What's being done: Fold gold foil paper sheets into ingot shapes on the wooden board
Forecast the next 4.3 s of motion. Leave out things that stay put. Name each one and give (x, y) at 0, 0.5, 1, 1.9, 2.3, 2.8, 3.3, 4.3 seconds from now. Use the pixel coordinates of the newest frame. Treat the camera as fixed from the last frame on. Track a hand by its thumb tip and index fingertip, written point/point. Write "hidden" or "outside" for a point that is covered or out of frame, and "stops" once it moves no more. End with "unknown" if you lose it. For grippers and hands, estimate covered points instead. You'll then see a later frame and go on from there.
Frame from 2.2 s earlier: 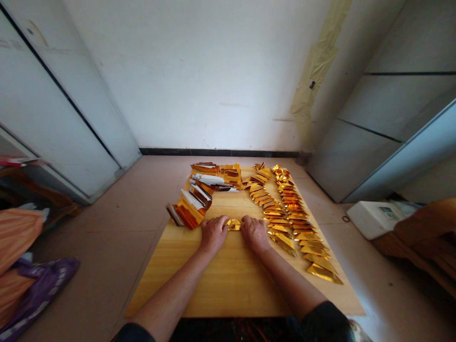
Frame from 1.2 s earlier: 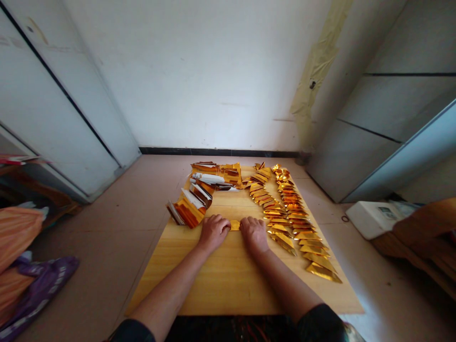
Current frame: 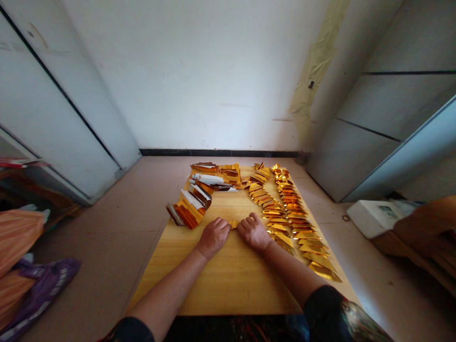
left hand: (229, 228)/(229, 232) (229, 227)/(228, 234) (227, 233)/(232, 232) (226, 236)/(231, 236) (231, 232)/(235, 226) (234, 231)/(237, 232) (232, 228)/(236, 229) (228, 230)/(232, 231)
right hand: (239, 228)/(240, 230) (238, 227)/(238, 230) (241, 235)/(240, 235) stops

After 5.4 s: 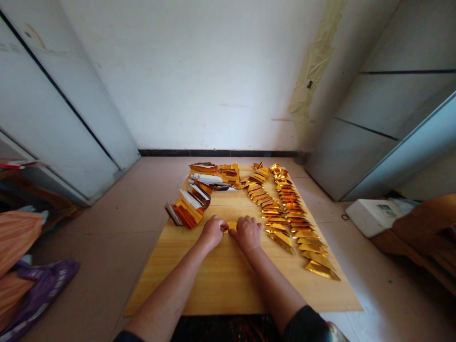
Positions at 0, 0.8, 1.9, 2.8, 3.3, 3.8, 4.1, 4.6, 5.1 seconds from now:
right hand: (232, 229)/(239, 226) (244, 225)/(241, 227) (241, 229)/(239, 228) (234, 228)/(237, 229) (238, 225)/(237, 228) stops

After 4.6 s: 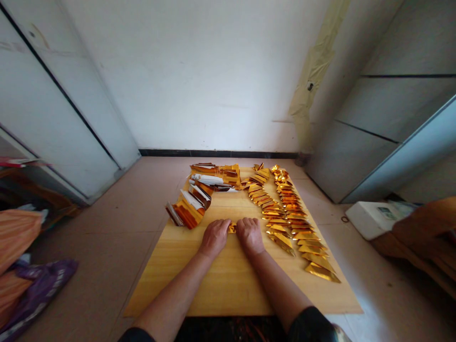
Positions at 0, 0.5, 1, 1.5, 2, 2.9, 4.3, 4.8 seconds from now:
left hand: (226, 227)/(231, 223) (225, 227)/(229, 221) (225, 226)/(229, 220) (224, 225)/(228, 220) (223, 227)/(226, 217) (223, 227)/(225, 218) (224, 225)/(223, 226) (224, 226)/(223, 229)

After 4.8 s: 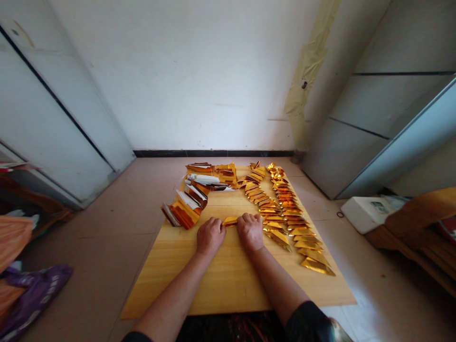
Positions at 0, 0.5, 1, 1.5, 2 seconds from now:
folded gold foil sheet: (230, 221) (233, 220) (249, 211) (245, 200) (249, 190)
right hand: (238, 221)/(239, 225) (242, 218)/(242, 223) (256, 209)/(255, 214) (251, 198)/(251, 202) (253, 189)/(253, 192)

